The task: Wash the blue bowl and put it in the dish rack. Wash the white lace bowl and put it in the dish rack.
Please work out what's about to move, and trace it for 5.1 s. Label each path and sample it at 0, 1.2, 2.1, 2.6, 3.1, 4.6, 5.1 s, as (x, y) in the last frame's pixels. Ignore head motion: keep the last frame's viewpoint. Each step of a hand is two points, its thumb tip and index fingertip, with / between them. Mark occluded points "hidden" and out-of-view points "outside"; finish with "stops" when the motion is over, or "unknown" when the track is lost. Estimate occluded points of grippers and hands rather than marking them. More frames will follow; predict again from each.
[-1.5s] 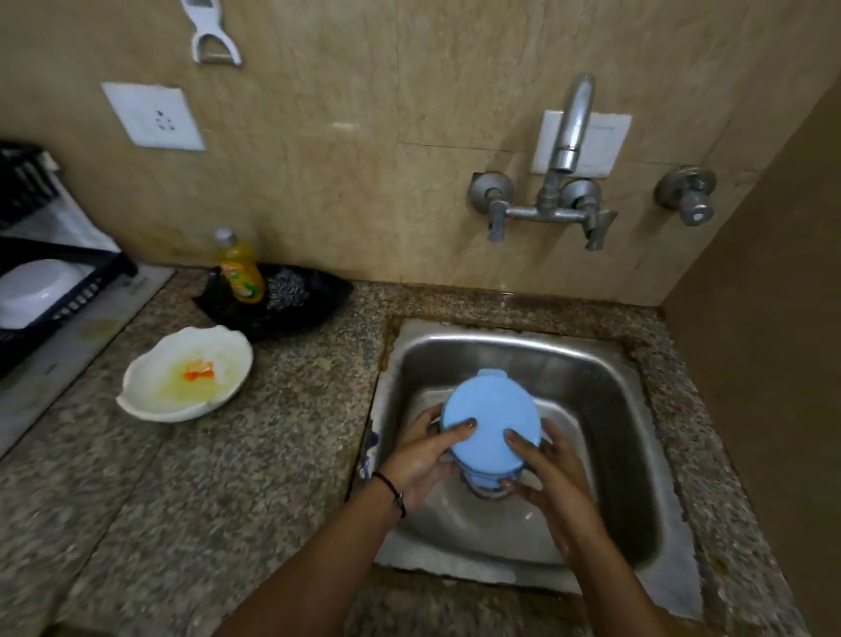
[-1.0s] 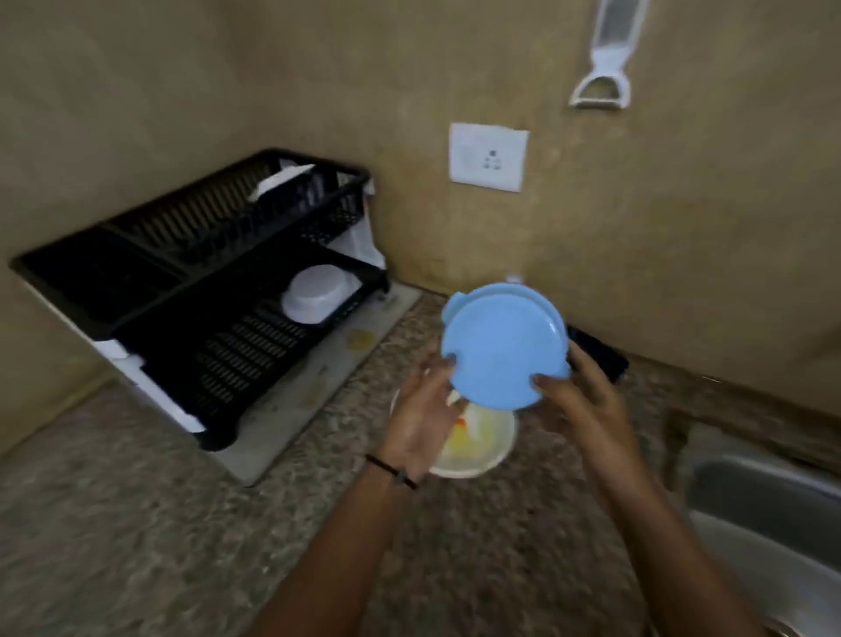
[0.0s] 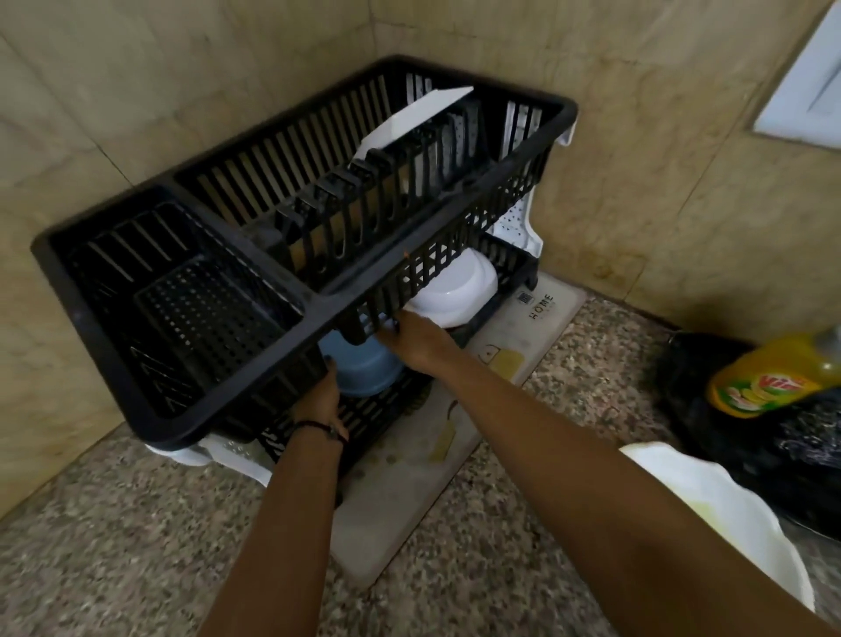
blue plastic bowl: (361, 360) (468, 473) hidden hidden hidden hidden hidden
white bowl with scalloped rim: (716, 525) outside hidden outside outside outside outside
left hand: (331, 351)/(322, 362) outside unknown
right hand: (370, 325)/(379, 315) outside unknown

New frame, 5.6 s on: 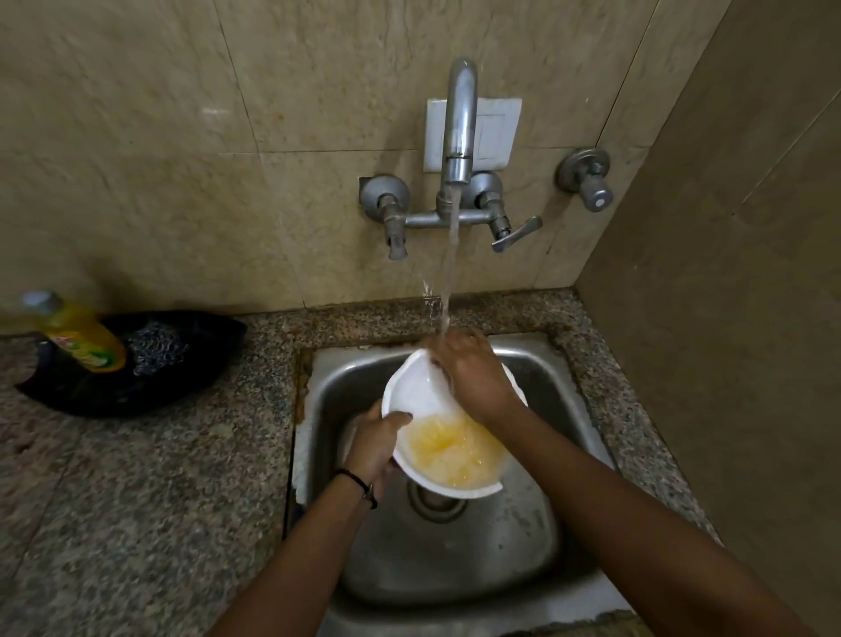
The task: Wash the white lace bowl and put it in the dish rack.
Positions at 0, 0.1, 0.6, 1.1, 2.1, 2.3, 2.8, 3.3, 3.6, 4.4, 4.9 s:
white bowl with scalloped rim: (449, 426) (456, 425) (461, 414) (424, 388) (428, 401) (429, 385) (422, 404) (409, 401) (411, 407) (455, 393) (430, 400)
left hand: (410, 414)/(409, 397) (413, 419)/(412, 394) (419, 401)/(424, 377) (387, 400)/(381, 377) (376, 377)/(390, 383) (375, 370)/(391, 380) (370, 386)/(376, 389) (380, 413)/(377, 383) (380, 405)/(381, 365) (411, 381)/(410, 342) (393, 395)/(386, 361)
right hand: (445, 363)/(424, 341) (419, 392)/(394, 378) (440, 357)/(422, 348) (466, 347)/(465, 323) (407, 404)/(417, 349) (382, 414)/(395, 380) (414, 456)/(414, 444) (404, 392)/(424, 336) (442, 393)/(455, 338) (444, 367)/(412, 333) (456, 366)/(457, 316)

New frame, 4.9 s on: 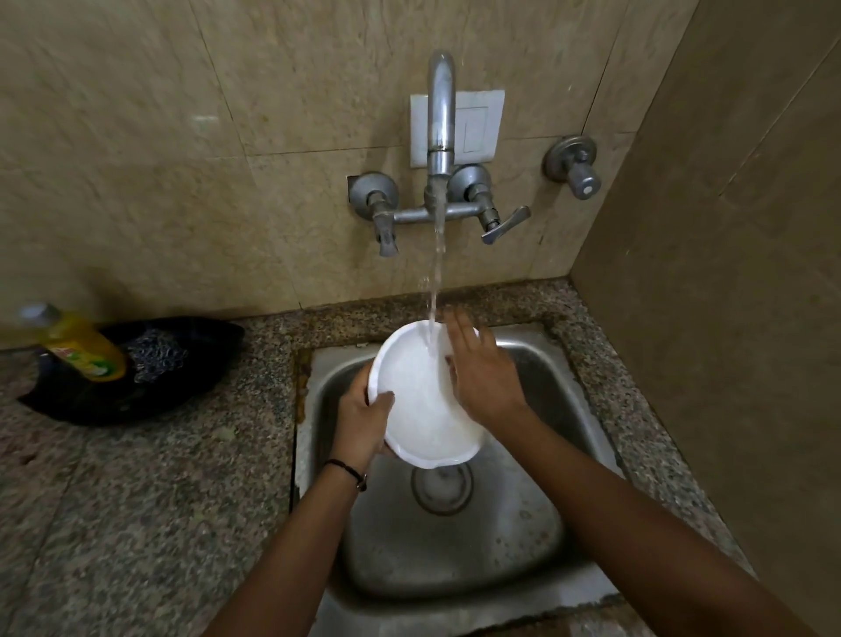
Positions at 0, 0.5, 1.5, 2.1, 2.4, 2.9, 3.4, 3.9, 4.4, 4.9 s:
white bowl with scalloped rim: (427, 394) (396, 369) (422, 382) (415, 386) (425, 379) (434, 361) (446, 348) (429, 357) (428, 375) (430, 363)
left hand: (390, 391)/(382, 358) (360, 372)/(355, 362) (368, 376)/(381, 377) (358, 371)/(369, 372) (385, 380)/(395, 375) (409, 312)/(424, 334) (391, 298)/(418, 319) (381, 313)/(411, 328) (386, 327)/(417, 335) (417, 333)/(436, 346)
right hand: (452, 359)/(450, 309) (424, 396)/(419, 347) (415, 415)/(409, 372) (481, 452)/(468, 423) (444, 430)/(438, 407) (439, 303)/(437, 283) (407, 334)/(396, 302) (470, 317)/(475, 316) (430, 317)/(425, 300) (424, 340)/(405, 312)

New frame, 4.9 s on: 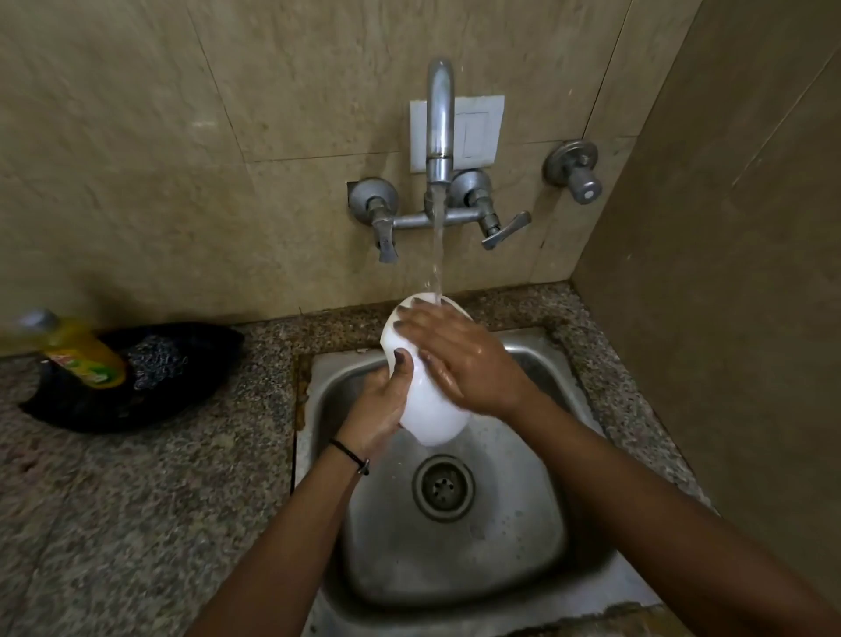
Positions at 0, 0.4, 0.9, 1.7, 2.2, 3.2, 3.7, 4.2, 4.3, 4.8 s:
white bowl with scalloped rim: (430, 370) (428, 369) (431, 357) (432, 372) (419, 361) (410, 367) (418, 371) (440, 387) (447, 390) (435, 386)
left hand: (417, 341)/(437, 352) (423, 349)/(436, 375) (433, 359)/(435, 359) (442, 406)/(443, 371) (423, 388)/(423, 349) (404, 359)/(412, 344) (388, 359)/(405, 345) (389, 390)/(418, 385) (398, 383)/(429, 383) (395, 340)/(394, 331)
right hand: (424, 347)/(405, 319) (421, 340)/(401, 316) (471, 333)/(445, 342) (419, 355)/(405, 320) (456, 318)/(448, 319) (438, 368)/(453, 335) (438, 298)/(429, 321) (450, 269)/(461, 316) (467, 283)/(482, 332) (465, 346)/(464, 359)

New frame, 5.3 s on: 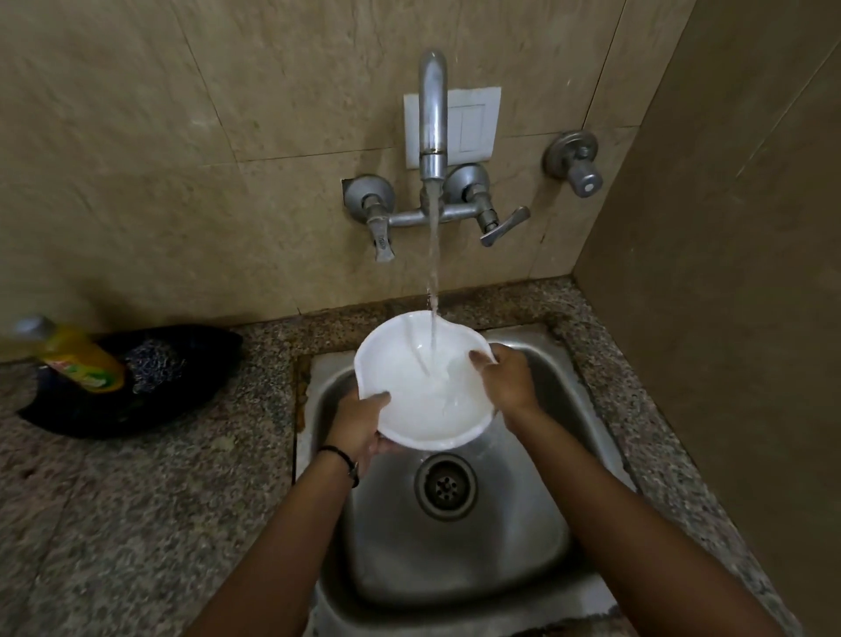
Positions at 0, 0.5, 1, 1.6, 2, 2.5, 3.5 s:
white bowl with scalloped rim: (426, 380) (437, 376) (441, 388) (448, 452) (453, 466) outside outside
left hand: (390, 392)/(388, 380) (398, 376)/(394, 366) (398, 385)/(399, 362) (445, 471)/(433, 415) (398, 477)/(429, 504) outside outside
right hand: (474, 350)/(471, 354) (486, 314)/(492, 302) (485, 222)/(486, 217) (467, 408)/(459, 407) (452, 455)/(447, 431) outside outside

